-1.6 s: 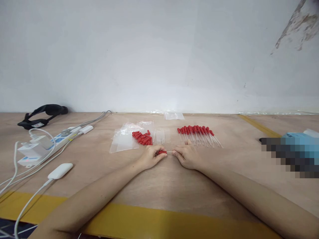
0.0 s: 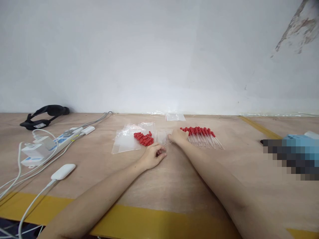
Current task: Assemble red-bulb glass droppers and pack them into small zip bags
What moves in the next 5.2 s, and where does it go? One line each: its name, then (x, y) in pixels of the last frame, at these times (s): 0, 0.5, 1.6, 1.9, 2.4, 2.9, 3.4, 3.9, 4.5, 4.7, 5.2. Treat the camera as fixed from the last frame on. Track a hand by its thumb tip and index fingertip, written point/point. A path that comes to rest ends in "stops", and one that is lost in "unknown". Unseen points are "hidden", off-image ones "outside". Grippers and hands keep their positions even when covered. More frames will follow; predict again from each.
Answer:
red rubber bulb: hidden (149, 135) (164, 147) (164, 147) (165, 152) (165, 151) (164, 154) (164, 154) (187, 129) (186, 130) hidden
clear glass dropper tube: (168, 139) (173, 133) (174, 148) (173, 149) (173, 153) (173, 152) (173, 154) (172, 154) (190, 138) (188, 138) hidden
left hand: (166, 154)/(166, 152) (152, 129)/(147, 131) (167, 149)/(166, 149) (166, 149)/(167, 148) (167, 153)/(169, 154) (167, 153)/(168, 153) (169, 156)/(169, 156) (169, 156)/(170, 154) (167, 155)/(168, 148) (166, 155)/(168, 149) (166, 154)/(165, 150)
right hand: (170, 135)/(173, 136) (175, 134)/(176, 137) (178, 151)/(175, 150) (177, 153)/(174, 153) (177, 154)/(173, 154) (178, 152)/(175, 153) (177, 154)/(179, 158) (174, 153)/(177, 160) (190, 132)/(194, 140) (187, 134)/(191, 141) (180, 136)/(182, 138)

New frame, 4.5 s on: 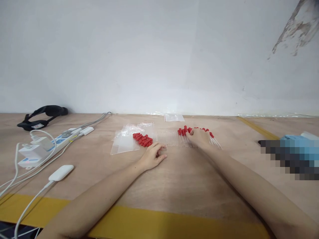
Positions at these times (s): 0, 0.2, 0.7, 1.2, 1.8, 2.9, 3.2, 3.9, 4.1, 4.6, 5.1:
red rubber bulb: hidden hidden hidden hidden (146, 136) (163, 148) (162, 149) (165, 157) (165, 158) (165, 157) (175, 134)
clear glass dropper tube: hidden hidden hidden (176, 139) (181, 141) (172, 150) (172, 150) (174, 156) (174, 156) (173, 157) (182, 140)
left hand: (166, 155)/(167, 149) (165, 156)/(167, 150) (165, 154)/(164, 150) (142, 133)/(142, 133) (150, 132)/(146, 131) (165, 149)/(163, 147) (166, 151)/(165, 149) (168, 157)/(169, 158) (169, 158)/(170, 158) (169, 159)/(170, 157) (165, 156)/(166, 148)
right hand: (189, 133)/(192, 140) (186, 134)/(190, 141) (179, 136)/(181, 139) (179, 137)/(179, 138) (185, 146)/(186, 148) (176, 155)/(174, 153) (176, 155)/(174, 154) (178, 156)/(176, 157) (178, 156)/(175, 158) (175, 156)/(176, 161) (182, 139)/(187, 147)

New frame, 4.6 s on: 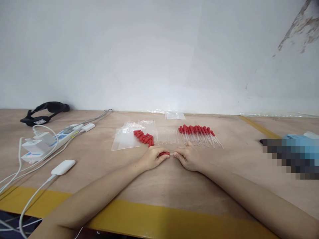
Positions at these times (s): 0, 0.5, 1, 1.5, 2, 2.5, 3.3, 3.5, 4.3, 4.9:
red rubber bulb: (165, 153) (176, 131) stops
clear glass dropper tube: (173, 154) (183, 137) (179, 138) stops
red rubber bulb: hidden hidden hidden hidden hidden (149, 132) (163, 149) (163, 148) (164, 152) (163, 155)
clear glass dropper tube: hidden hidden hidden hidden (178, 130) (180, 140) (173, 148) (173, 148) (172, 153) (172, 154)
left hand: (169, 156)/(170, 155) (165, 153)/(166, 145) (165, 154)/(166, 151) (165, 154)/(166, 152) (151, 131)/(152, 133) (149, 133)/(152, 133) (166, 150)/(163, 147) (165, 150)/(160, 149) (167, 154)/(167, 153) (167, 156)/(168, 156)
right hand: (175, 153)/(176, 158) (183, 137)/(187, 144) (179, 133)/(183, 137) (177, 135)/(178, 137) (180, 134)/(181, 137) (184, 144)/(181, 140) (179, 150)/(177, 151) (179, 151)/(177, 152) (176, 155)/(174, 155) (177, 154)/(176, 157)

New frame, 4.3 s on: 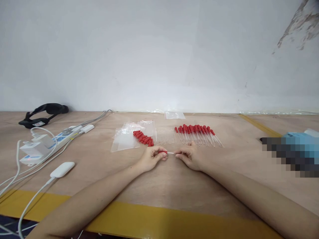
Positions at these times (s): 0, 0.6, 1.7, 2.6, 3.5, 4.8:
red rubber bulb: (164, 152) (163, 155) (174, 128) (176, 129) hidden hidden
clear glass dropper tube: (172, 153) (172, 154) (181, 134) (179, 137) hidden hidden
red rubber bulb: hidden hidden hidden (146, 144) (162, 156) (164, 157)
clear glass dropper tube: hidden hidden hidden hidden (177, 131) (173, 156)
left hand: (167, 154)/(167, 153) (167, 157)/(169, 156) (158, 149)/(156, 139) (151, 146)/(147, 147) (161, 156)/(164, 154) (168, 158)/(168, 158)
right hand: (177, 155)/(174, 155) (177, 154)/(176, 157) (181, 135)/(183, 141) (177, 132)/(180, 136) (180, 134)/(180, 135) (178, 156)/(176, 158)

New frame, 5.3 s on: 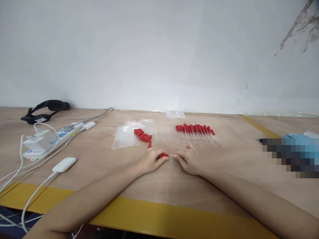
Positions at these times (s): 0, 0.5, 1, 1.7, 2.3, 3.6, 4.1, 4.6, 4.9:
red rubber bulb: (164, 155) (175, 132) (174, 128) (174, 128) (174, 128) (174, 128) (174, 128) hidden hidden
clear glass dropper tube: (172, 156) (181, 139) (176, 136) (176, 136) (177, 136) (177, 136) (177, 136) hidden hidden
red rubber bulb: (150, 145) (150, 143) (149, 142) (160, 150) (161, 145) (163, 154) (164, 155) (182, 125) (190, 127)
clear glass dropper tube: hidden hidden hidden (171, 137) (173, 146) (172, 154) (171, 155) (188, 131) (194, 135)
left hand: (168, 157)/(169, 157) (159, 149)/(158, 142) (152, 144)/(152, 143) (160, 150)/(161, 151) (163, 147)/(164, 145) (168, 157)/(168, 157) (168, 157)/(169, 157) (163, 153)/(163, 146) (162, 153)/(162, 150)
right hand: (175, 155)/(176, 160) (181, 139)/(182, 146) (176, 132)/(178, 136) (173, 134)/(174, 134) (180, 148)/(176, 147) (177, 154)/(174, 156) (174, 154)/(174, 160) (187, 132)/(188, 138) (190, 130)/(192, 136)

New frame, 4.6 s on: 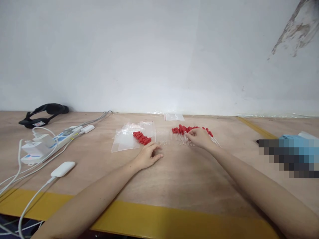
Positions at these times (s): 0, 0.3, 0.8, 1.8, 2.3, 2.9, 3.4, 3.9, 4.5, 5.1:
red rubber bulb: (181, 127) (189, 129) hidden hidden hidden hidden hidden hidden hidden hidden
clear glass dropper tube: (187, 133) (193, 137) hidden hidden hidden hidden hidden hidden hidden hidden
red rubber bulb: hidden hidden hidden (145, 141) (145, 142) (160, 151) (162, 150) (165, 156) (164, 157) (175, 131)
clear glass dropper tube: hidden hidden hidden (182, 144) (178, 146) (178, 147) (172, 152) (173, 157) (172, 157) (181, 137)
left hand: (163, 156)/(162, 149) (162, 155)/(161, 153) (162, 155)/(162, 152) (148, 139)/(147, 141) (148, 140)/(147, 142) (157, 151)/(162, 149) (165, 152)/(166, 151) (167, 157)/(168, 157) (168, 159)/(169, 157) (151, 144)/(151, 140)
right hand: (186, 134)/(187, 140) (189, 132)/(191, 138) (175, 134)/(178, 137) (186, 147)/(184, 144) (185, 149)/(182, 147) (184, 149)/(182, 149) (179, 154)/(176, 154) (179, 156)/(176, 158) (175, 157)/(175, 162) (184, 137)/(187, 145)

